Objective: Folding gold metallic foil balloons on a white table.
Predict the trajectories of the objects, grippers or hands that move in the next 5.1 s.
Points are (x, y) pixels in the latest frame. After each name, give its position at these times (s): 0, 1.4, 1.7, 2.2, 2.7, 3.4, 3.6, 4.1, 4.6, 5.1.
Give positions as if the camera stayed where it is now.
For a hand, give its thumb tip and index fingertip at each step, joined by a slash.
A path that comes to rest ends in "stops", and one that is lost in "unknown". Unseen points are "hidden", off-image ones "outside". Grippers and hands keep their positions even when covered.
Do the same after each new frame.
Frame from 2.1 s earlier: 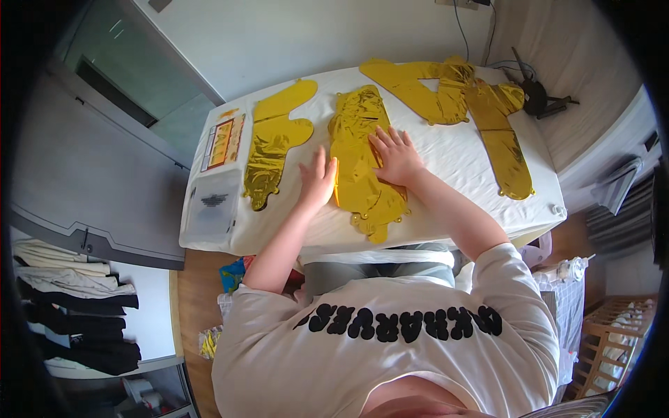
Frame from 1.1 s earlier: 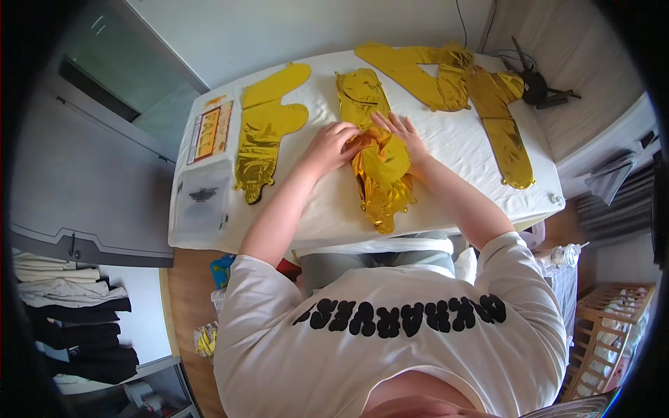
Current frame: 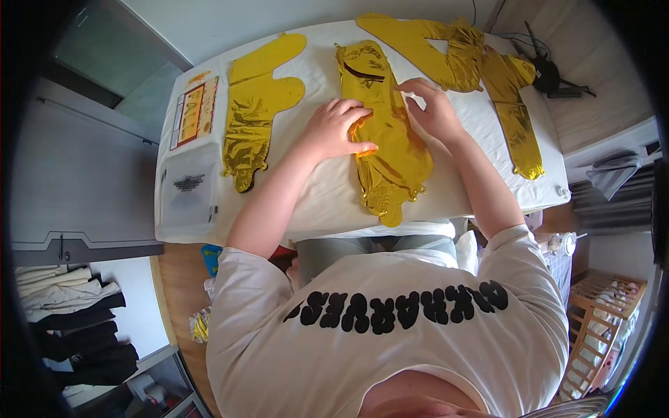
left hand: (369, 146)/(367, 111) (341, 78)/(335, 64) (341, 54)/(329, 44) (334, 69)/(329, 58) (343, 105)/(340, 84) (345, 106)/(334, 74) (346, 108)/(338, 83) (346, 115)/(340, 81) (345, 116)/(330, 72) (345, 119)/(333, 75)
right hand: (404, 108)/(395, 91) (371, 172)/(362, 163) (366, 173)/(358, 165) (366, 172)/(357, 165) (367, 173)/(359, 165) (366, 172)/(356, 164) stops

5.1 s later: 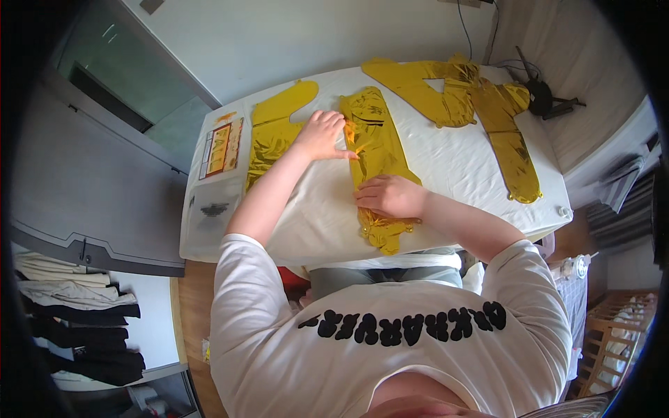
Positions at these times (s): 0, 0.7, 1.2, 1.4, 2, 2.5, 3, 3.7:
left hand: (353, 158)/(342, 118) (358, 160)/(342, 118) (372, 176)/(379, 150) (378, 184)/(380, 150) (388, 188)/(387, 152) (388, 186)/(389, 150) (387, 186)/(388, 150) (388, 195)/(387, 149)
right hand: (370, 210)/(359, 203) (372, 210)/(363, 202) (372, 211)/(364, 204) (383, 180)/(377, 171) (401, 149)/(400, 147) (344, 113)/(353, 110) (350, 116)/(350, 112) (418, 207)/(410, 197)

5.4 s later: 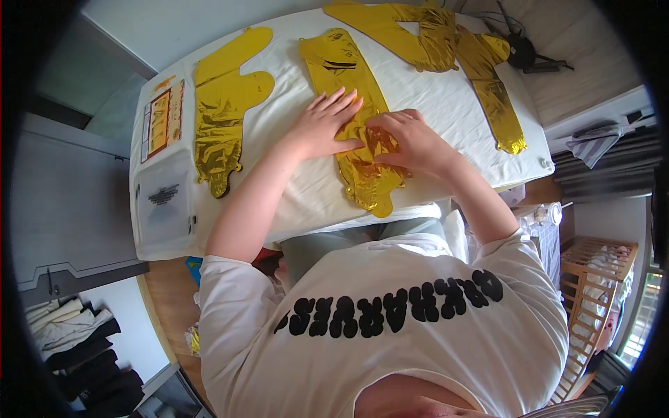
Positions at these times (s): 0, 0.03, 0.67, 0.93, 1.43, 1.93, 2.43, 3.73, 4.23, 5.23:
gold foil letter balloon: (361, 121) (361, 122) (360, 123) (361, 121) (360, 122) (371, 146) (376, 150) (381, 163) (378, 137) (378, 129)
right hand: (382, 160)/(370, 130) (382, 161)/(370, 127) (376, 172)/(365, 110) (410, 127)/(401, 107) (404, 132)/(386, 120) (415, 174)/(399, 159) (409, 191)/(392, 175) (415, 205)/(398, 195) (408, 176)/(403, 171) (413, 174)/(410, 136)

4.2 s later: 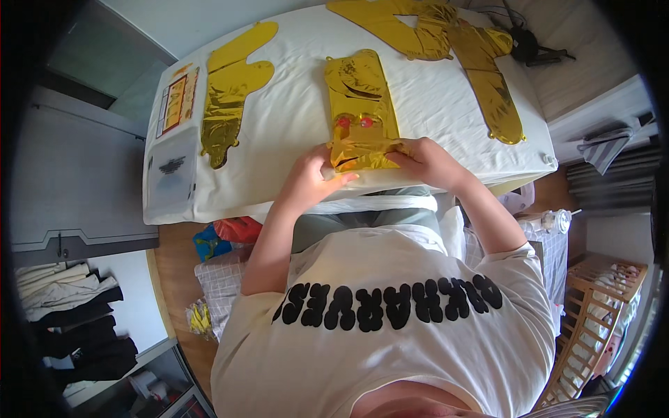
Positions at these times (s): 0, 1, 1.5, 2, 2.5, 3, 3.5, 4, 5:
left hand: (351, 175)/(348, 154) (346, 163)/(328, 125) (343, 169)/(324, 133) (341, 171)/(330, 147) (372, 201)/(367, 169) (374, 200)/(367, 170) (374, 200)/(368, 171) (371, 200)/(367, 170) (338, 190)/(330, 158)
right hand: (392, 158)/(389, 155) (399, 158)/(399, 122) (399, 158)/(399, 121) (398, 160)/(398, 122) (398, 159)/(399, 122) (404, 162)/(412, 124) (410, 167)/(415, 139) (413, 186)/(403, 171) (415, 191)/(414, 184)

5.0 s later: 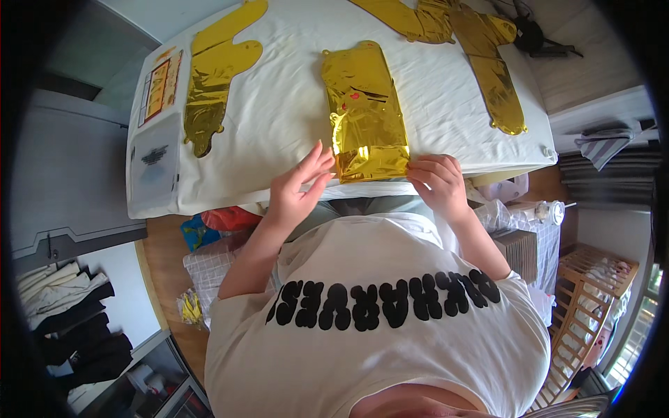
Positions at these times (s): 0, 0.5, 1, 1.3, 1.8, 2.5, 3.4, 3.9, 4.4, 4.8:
gold foil letter balloon: (364, 114) (366, 114) (365, 113) (365, 113) (364, 112) (362, 114) (362, 93) stops
left hand: (331, 177)/(323, 144) (347, 190)/(337, 115) (345, 179)/(343, 119) (338, 168)/(342, 122) (329, 158)/(344, 121) (328, 148)/(344, 125) (336, 131)/(335, 125) (336, 118)/(321, 125) (338, 119)/(327, 110) (336, 124)/(319, 95)
right hand: (413, 179)/(412, 172) (407, 183)/(399, 110) (401, 176)/(389, 115) (404, 146)/(394, 119) (402, 141)/(390, 123) (399, 147)/(387, 133) (399, 124)/(398, 119) (397, 113)/(405, 95) (398, 117)/(410, 81) (396, 116)/(404, 80)

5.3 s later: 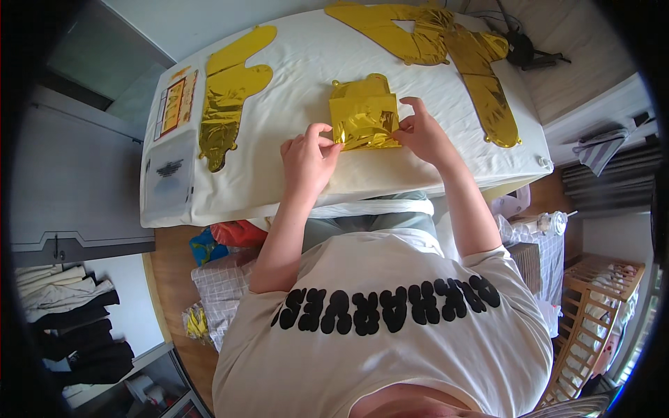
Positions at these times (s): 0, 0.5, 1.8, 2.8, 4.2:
left hand: (338, 146)/(327, 128) (383, 172)/(374, 131) (373, 193)/(358, 152) (362, 156)/(352, 140) (383, 144)/(385, 108)
right hand: (395, 133)/(401, 102) (395, 133)/(403, 102) (396, 157)/(396, 151) (351, 116)/(336, 98) (406, 110)/(396, 100)

